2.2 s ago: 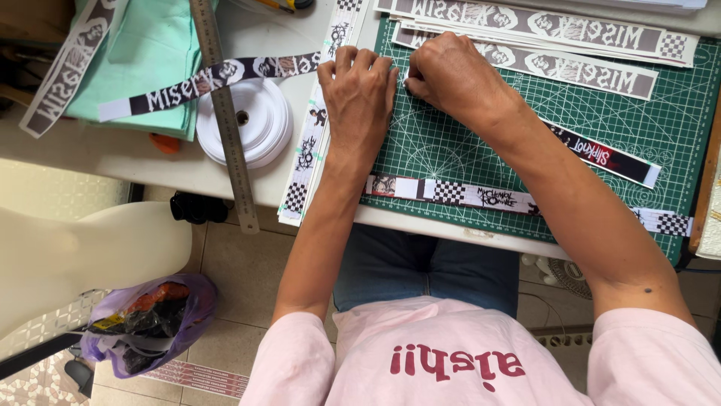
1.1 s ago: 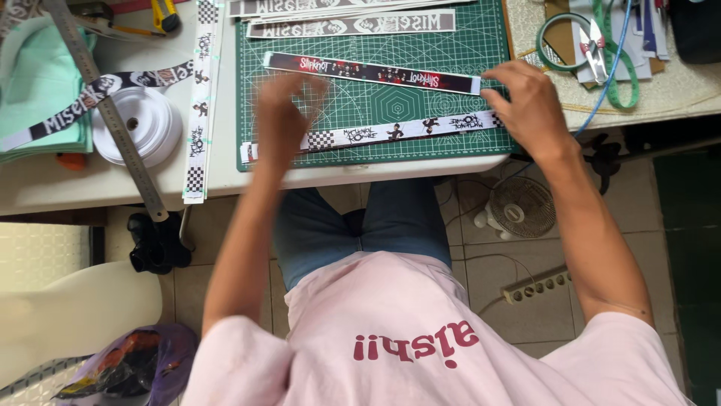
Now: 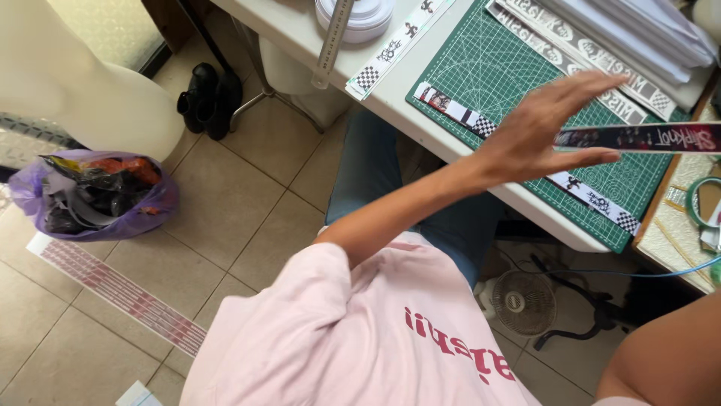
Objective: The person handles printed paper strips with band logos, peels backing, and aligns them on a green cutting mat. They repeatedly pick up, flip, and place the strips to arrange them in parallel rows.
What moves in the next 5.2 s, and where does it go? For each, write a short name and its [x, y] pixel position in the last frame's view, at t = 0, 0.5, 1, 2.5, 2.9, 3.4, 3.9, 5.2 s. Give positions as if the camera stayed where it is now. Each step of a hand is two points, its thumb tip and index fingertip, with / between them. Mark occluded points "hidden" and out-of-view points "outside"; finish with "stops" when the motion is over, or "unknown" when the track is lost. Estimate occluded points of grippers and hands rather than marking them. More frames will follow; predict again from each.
black Slipknot strip: [665, 138] [579, 65] outside [398, 36] stops
white checkered My Chemical Romance strip: [554, 175] [554, 175] [554, 175] [554, 175] [578, 185] [567, 176] [595, 156] [566, 123]
stack of pale printed paper strips: [586, 51] [586, 51] [586, 51] [586, 51] [586, 51] [586, 51] [586, 51] [613, 50]
left hand: [607, 161]/[622, 106] [485, 148]/[511, 140] [342, 59]/[386, 72] [509, 80]/[513, 73] [516, 142]/[526, 120] [512, 122]/[516, 109] [532, 78]/[541, 68] [562, 36]/[564, 22]
right hand: [669, 157]/[679, 154] outside outside [712, 245]/[718, 234] [635, 239]/[650, 223] [633, 228]/[643, 226] [676, 217]/[680, 214] [633, 111]/[653, 91]

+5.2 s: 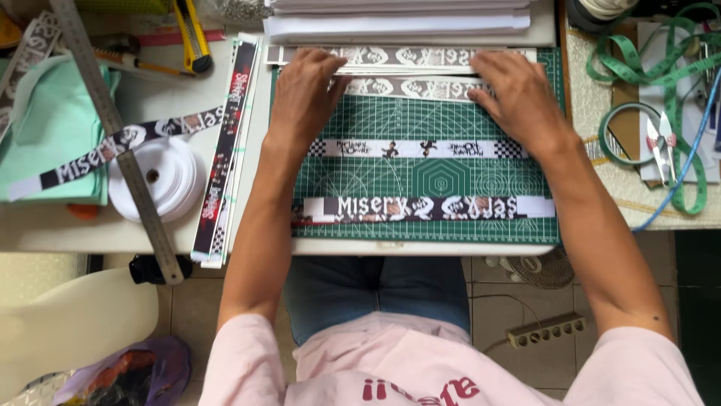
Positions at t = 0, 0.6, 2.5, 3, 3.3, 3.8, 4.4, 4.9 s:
stack of pale printed paper strips: [406, 59] [405, 58] hidden [417, 104] [417, 104] hidden hidden hidden
left hand: [350, 77]/[343, 61] [350, 98]/[346, 62] unknown
right hand: [473, 94]/[478, 64] [481, 103]/[480, 71] [503, 112]/[517, 93] [518, 178]/[517, 170] [495, 247]/[495, 212] [502, 230]/[507, 211] [504, 224]/[509, 209] [504, 226]/[509, 200]

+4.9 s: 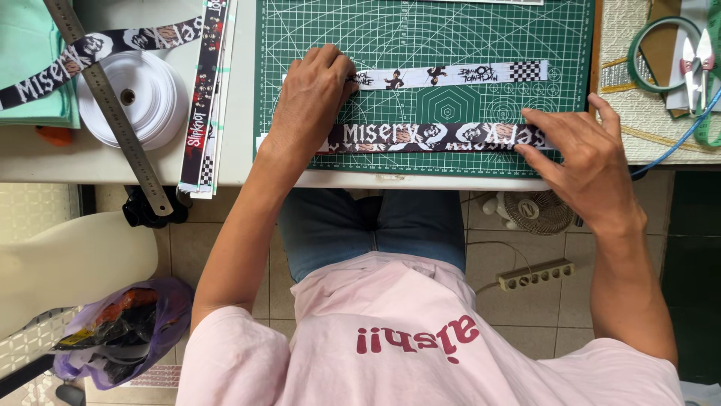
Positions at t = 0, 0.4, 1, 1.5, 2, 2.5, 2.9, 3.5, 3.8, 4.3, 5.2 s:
white checkered My Chemical Romance strip: [415, 78] [413, 73] [359, 75] [378, 85] stops
black Misery strip: [443, 135] [446, 131] [455, 115] [459, 107] stops
black Misery strip: [434, 147] [434, 147] [434, 147] [434, 147] [422, 134] [423, 131] [423, 124] [424, 125] [427, 127] [426, 127] [431, 122]
dark red-black strip with masked faces: hidden hidden hidden hidden hidden [428, 146] [428, 146] [428, 146] [416, 144] [414, 145] [465, 156]
left hand: [354, 83]/[348, 74] [356, 74]/[346, 65] [309, 64]/[307, 56] [325, 86]/[328, 76] [350, 143]/[346, 127] [352, 144]/[344, 127] [352, 135]/[346, 128] [354, 136]/[345, 124] [355, 133]/[344, 125] [355, 127]/[345, 123] [468, 164]/[473, 158]
right hand: [519, 149]/[527, 117] [520, 147]/[529, 116] [535, 136]/[547, 109] [525, 136]/[532, 110] [499, 143]/[499, 132] [498, 127]/[504, 121] [496, 134]/[497, 131] [489, 143]/[492, 137] [489, 143]/[493, 141] [496, 142]/[501, 141] [594, 140]/[574, 100]

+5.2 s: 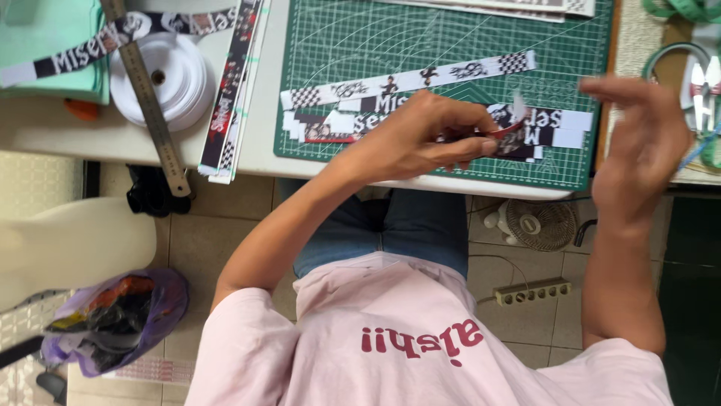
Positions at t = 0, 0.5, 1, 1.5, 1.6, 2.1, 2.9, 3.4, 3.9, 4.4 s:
white checkered My Chemical Romance strip: [409, 80] [409, 80] [409, 80] [411, 74] [407, 76] [477, 102] [434, 129] stops
dark red-black strip with masked faces: [496, 133] [481, 77] [430, 28] [407, 33] stops
stack of pale printed paper strips: [496, 6] [496, 6] [496, 6] [496, 6] [496, 6] [496, 6] [496, 6] outside outside outside
left hand: [493, 147]/[495, 145] [407, 91]/[404, 89] [355, 16]/[343, 3] [353, 83]/[342, 71] [354, 83]/[343, 73] [430, 115]/[409, 107] [394, 22]/[381, 13] outside outside outside
right hand: [616, 121]/[595, 89] [554, 71]/[563, 69] [516, 29]/[537, 19] [510, 74]/[519, 55] [510, 73]/[520, 59] [551, 107]/[557, 99] [529, 17]/[534, 7] outside outside outside

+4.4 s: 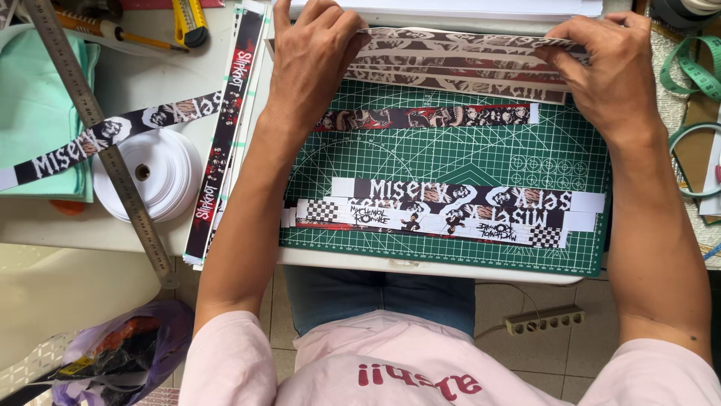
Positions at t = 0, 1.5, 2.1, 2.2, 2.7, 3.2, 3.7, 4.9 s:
dark red-black strip with masked faces: [411, 117] [411, 117] [411, 117] [411, 117] [403, 122] [412, 163] [418, 165] [440, 162]
pale paper strip with masked faces: hidden [435, 71] [448, 80] [449, 81] [429, 71] [409, 141] [417, 140] [442, 134]
left hand: [365, 36]/[356, 30] [346, 30]/[339, 17] [392, 85]/[378, 66] [393, 96]/[384, 66] [455, 169]/[443, 124] [468, 223]/[452, 173] [475, 232]/[458, 183] [360, 195]/[331, 148]
right hand: [548, 54]/[553, 51] [539, 77]/[535, 71] [510, 88]/[517, 91] [511, 96]/[515, 92] [528, 90]/[532, 89] [496, 137]/[496, 132] [479, 158]/[477, 131] [553, 182]/[565, 157]

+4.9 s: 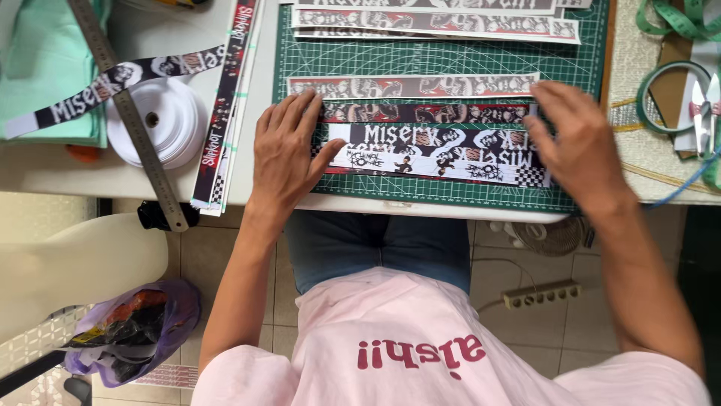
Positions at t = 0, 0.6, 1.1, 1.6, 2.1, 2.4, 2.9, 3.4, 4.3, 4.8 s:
left hand: [344, 139]/[315, 97] [346, 126]/[317, 78] [353, 127]/[326, 76] [357, 134]/[325, 77] [368, 132]/[336, 81] [370, 135]/[337, 84] [360, 135]/[328, 79] [359, 137]/[326, 81] [358, 124]/[331, 78] [307, 126]/[298, 106]
right hand: [525, 118]/[535, 93] [500, 109]/[520, 88] [515, 108]/[525, 90] [519, 93]/[526, 86] [529, 97]/[538, 88] [528, 103]/[538, 92] [520, 96]/[530, 86] [519, 102]/[527, 95] [559, 93]/[557, 85] [562, 129]/[559, 119]

